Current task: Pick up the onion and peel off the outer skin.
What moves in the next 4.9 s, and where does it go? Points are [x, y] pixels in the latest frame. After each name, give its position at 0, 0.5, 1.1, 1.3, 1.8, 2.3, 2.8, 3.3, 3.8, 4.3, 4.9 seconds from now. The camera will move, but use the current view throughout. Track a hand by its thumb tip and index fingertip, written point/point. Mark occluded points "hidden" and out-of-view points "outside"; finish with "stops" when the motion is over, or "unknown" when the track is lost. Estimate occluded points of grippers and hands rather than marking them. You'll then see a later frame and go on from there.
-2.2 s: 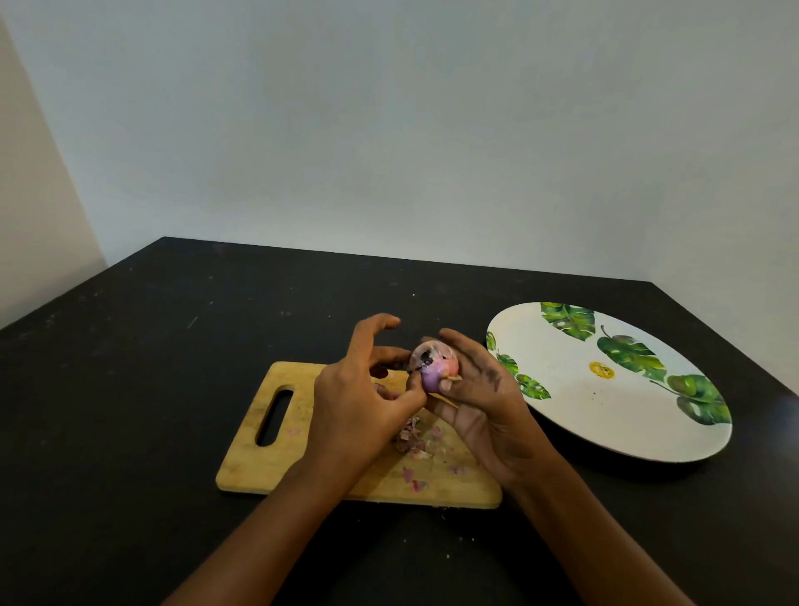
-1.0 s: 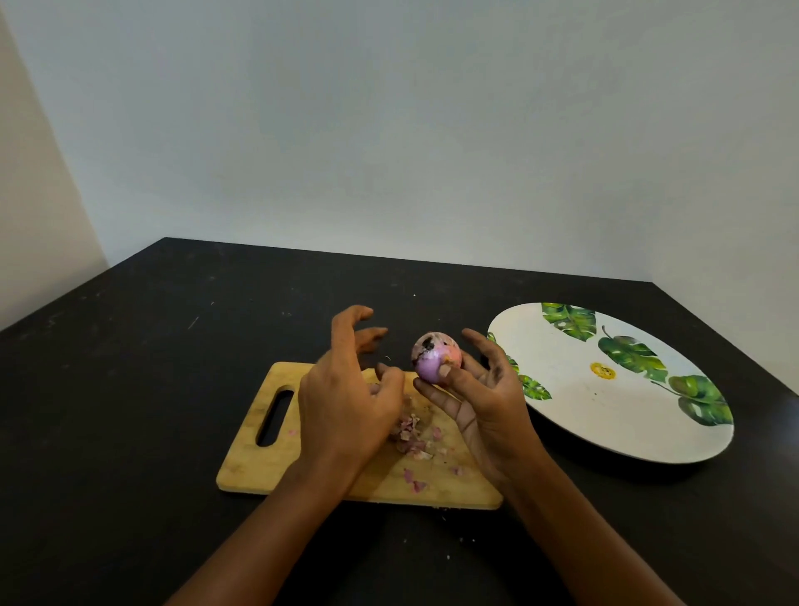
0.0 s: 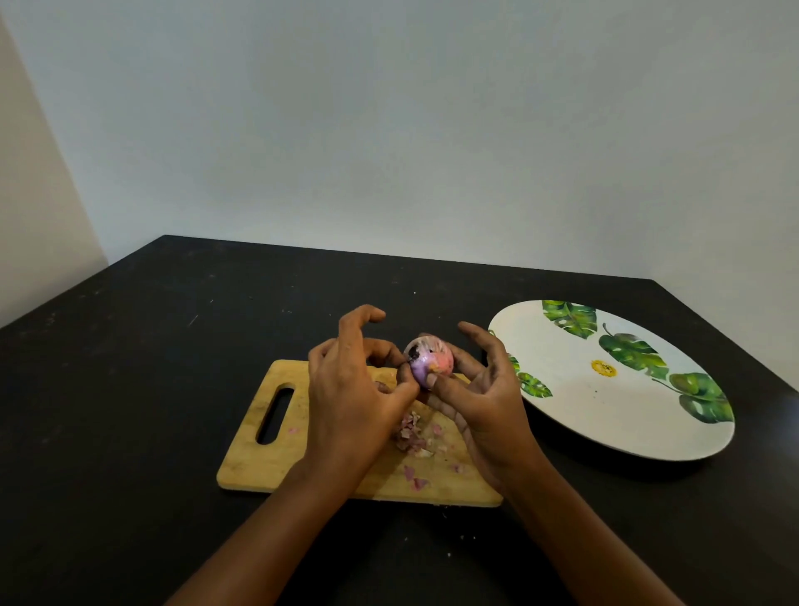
left hand: [414, 372]/[384, 313] [422, 375]/[394, 341] [390, 350]/[363, 304] [422, 361]/[395, 306] [422, 379]/[411, 336] [405, 359]/[397, 326] [422, 367]/[397, 311] [420, 379]/[378, 306] [371, 355]/[340, 299] [398, 350]/[389, 331] [419, 371]/[400, 337]
right hand: [415, 378]/[452, 324] [419, 385]/[448, 325] [416, 381]/[455, 324] [417, 388]/[455, 324] [414, 397]/[451, 324] [413, 397]/[450, 326] [419, 391]/[456, 325] [413, 396]/[453, 323] [412, 389]/[446, 320] [442, 375]/[450, 328] [419, 389]/[456, 326]

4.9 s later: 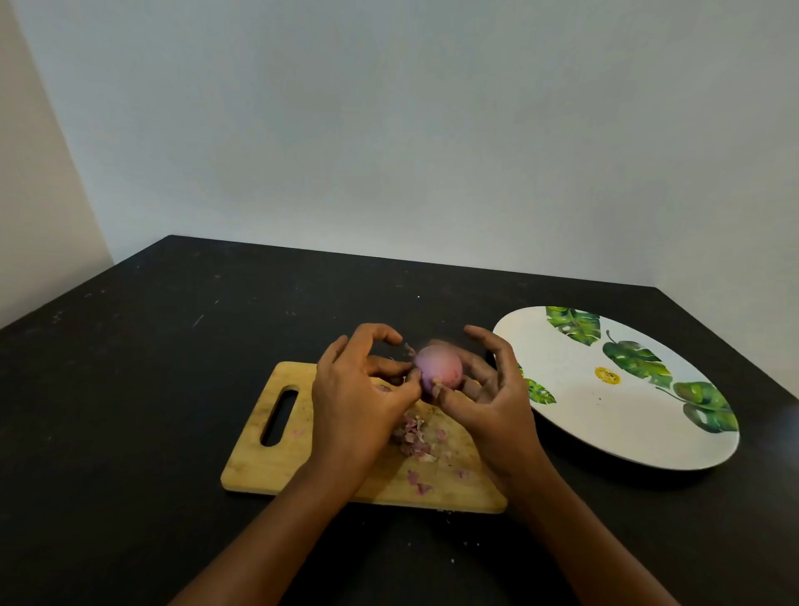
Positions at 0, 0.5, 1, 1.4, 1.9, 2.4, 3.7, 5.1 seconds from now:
left hand: [424, 375]/[406, 341] [412, 375]/[395, 366] [433, 366]/[410, 328] [424, 372]/[389, 324] [412, 374]/[368, 308] [380, 360]/[358, 312] [387, 351]/[362, 312] [398, 347]/[378, 314]
right hand: [424, 393]/[461, 331] [422, 396]/[459, 334] [426, 385]/[468, 327] [423, 392]/[465, 327] [412, 393]/[460, 325] [448, 390]/[427, 340] [460, 395]/[432, 338] [445, 383]/[434, 342]

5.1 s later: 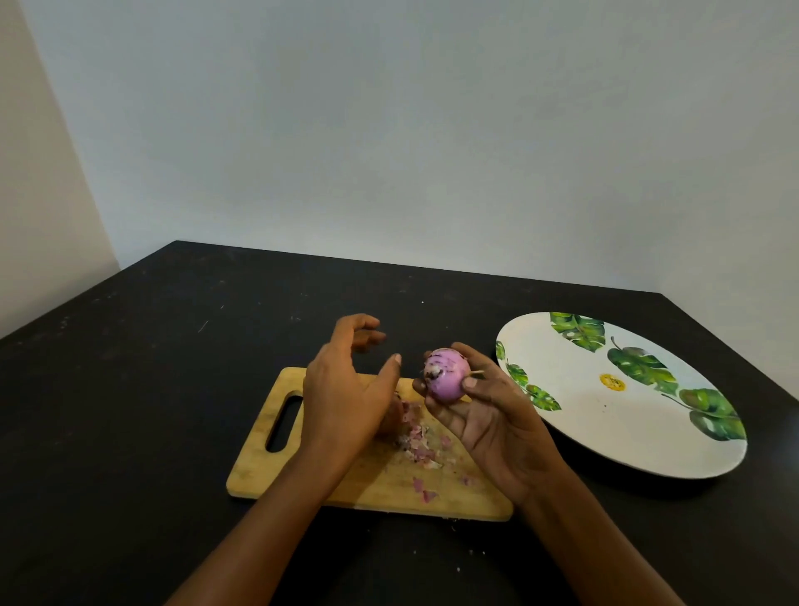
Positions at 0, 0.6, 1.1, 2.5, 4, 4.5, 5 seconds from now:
small red onion: [447, 375] [441, 373] [440, 375] [427, 380] [445, 377] [440, 380] [435, 379]
left hand: [403, 353]/[383, 320] [422, 372]/[393, 327] [421, 375]/[392, 330] [418, 383]/[360, 298] [438, 388]/[413, 329] [426, 383]/[405, 332] [411, 375]/[391, 330]
right hand: [450, 389]/[439, 348] [439, 391]/[453, 342] [438, 395]/[454, 342] [415, 397]/[447, 342] [444, 391]/[452, 347] [439, 394]/[435, 360] [437, 387]/[426, 361]

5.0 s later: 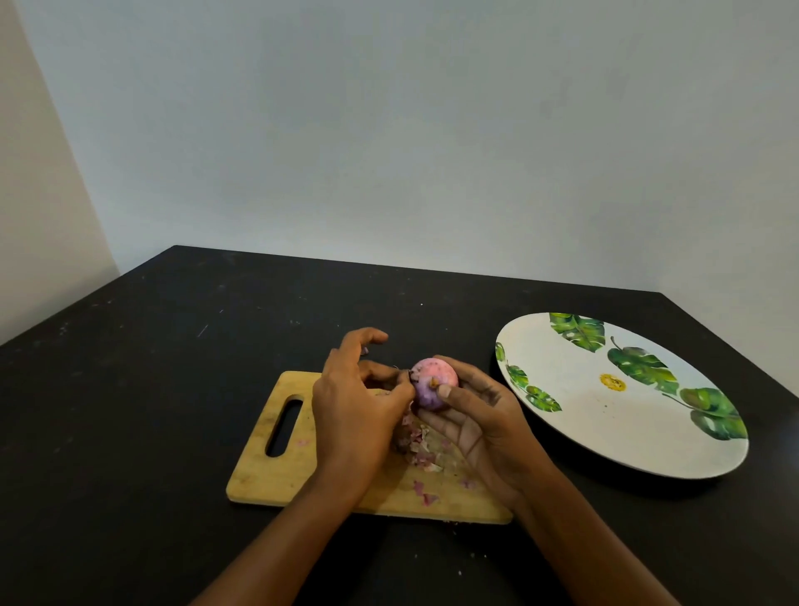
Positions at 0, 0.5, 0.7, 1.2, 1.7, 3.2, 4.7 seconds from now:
small red onion: [434, 382] [449, 375] [449, 375] [443, 379] [438, 383] [449, 378] [442, 380]
left hand: [410, 378]/[390, 334] [397, 374]/[381, 335] [405, 373]/[384, 327] [434, 378]/[399, 328] [427, 392]/[396, 335] [403, 381]/[381, 331] [416, 378]/[402, 343]
right hand: [436, 390]/[425, 364] [469, 380]/[434, 357] [463, 374]/[438, 358] [441, 385]/[436, 361] [439, 398]/[434, 364] [465, 380]/[446, 358] [439, 389]/[443, 353]

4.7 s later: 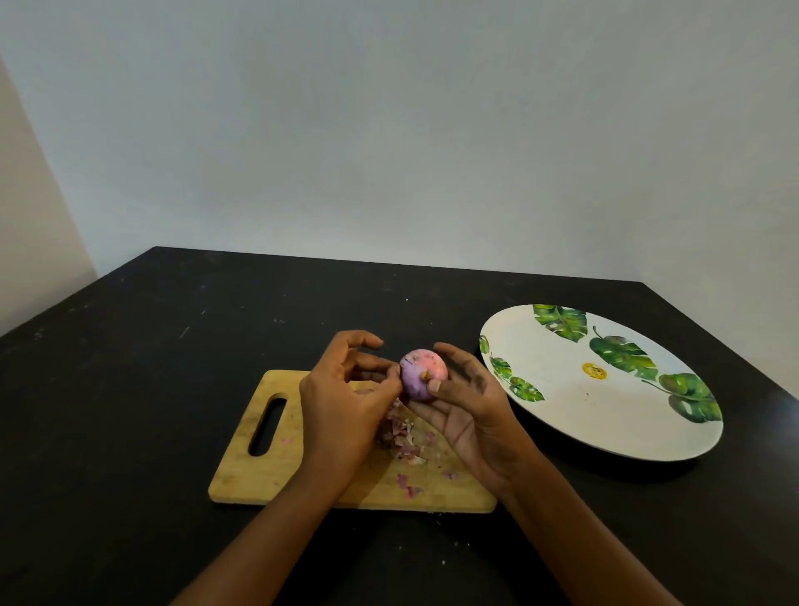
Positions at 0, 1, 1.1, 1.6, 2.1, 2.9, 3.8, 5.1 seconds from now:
small red onion: [423, 374] [429, 369] [428, 371] [420, 371] [418, 375] [428, 369] [424, 369] [466, 382]
left hand: [398, 372]/[382, 338] [416, 384]/[399, 335] [415, 386]/[402, 346] [411, 389]/[397, 363] [406, 371]/[377, 320] [416, 371]/[395, 329] [395, 362]/[404, 362] [403, 360]/[398, 324]
right hand: [420, 382]/[426, 347] [429, 376]/[421, 350] [428, 378]/[421, 350] [416, 379]/[410, 353] [421, 374]/[409, 358] [417, 380]/[431, 350] [413, 379]/[415, 351] [468, 343]/[433, 380]

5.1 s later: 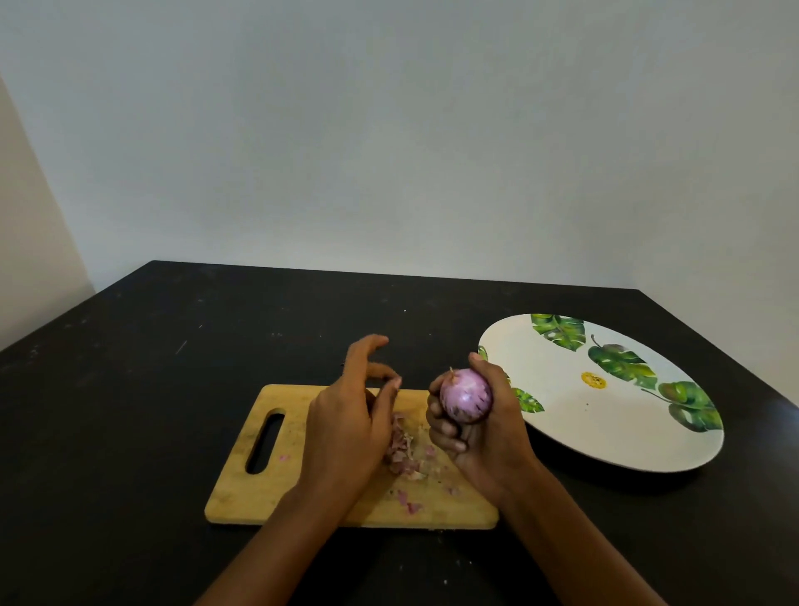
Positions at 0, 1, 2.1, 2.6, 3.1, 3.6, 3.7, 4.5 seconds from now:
small red onion: [464, 395] [426, 390] [423, 383] [415, 379] [408, 389] [412, 383] [410, 386] [399, 397]
left hand: [401, 374]/[395, 338] [441, 412]/[419, 350] [431, 405]/[410, 366] [403, 376]/[397, 355] [413, 401]/[390, 375] [403, 378]/[390, 355] [399, 381]/[391, 362] [361, 368]/[362, 356]
right hand: [466, 355]/[432, 393] [438, 372]/[413, 376] [443, 368]/[417, 367] [429, 375]/[416, 356] [412, 397]/[410, 366] [416, 387]/[414, 362] [417, 389]/[414, 362] [406, 397]/[400, 370]

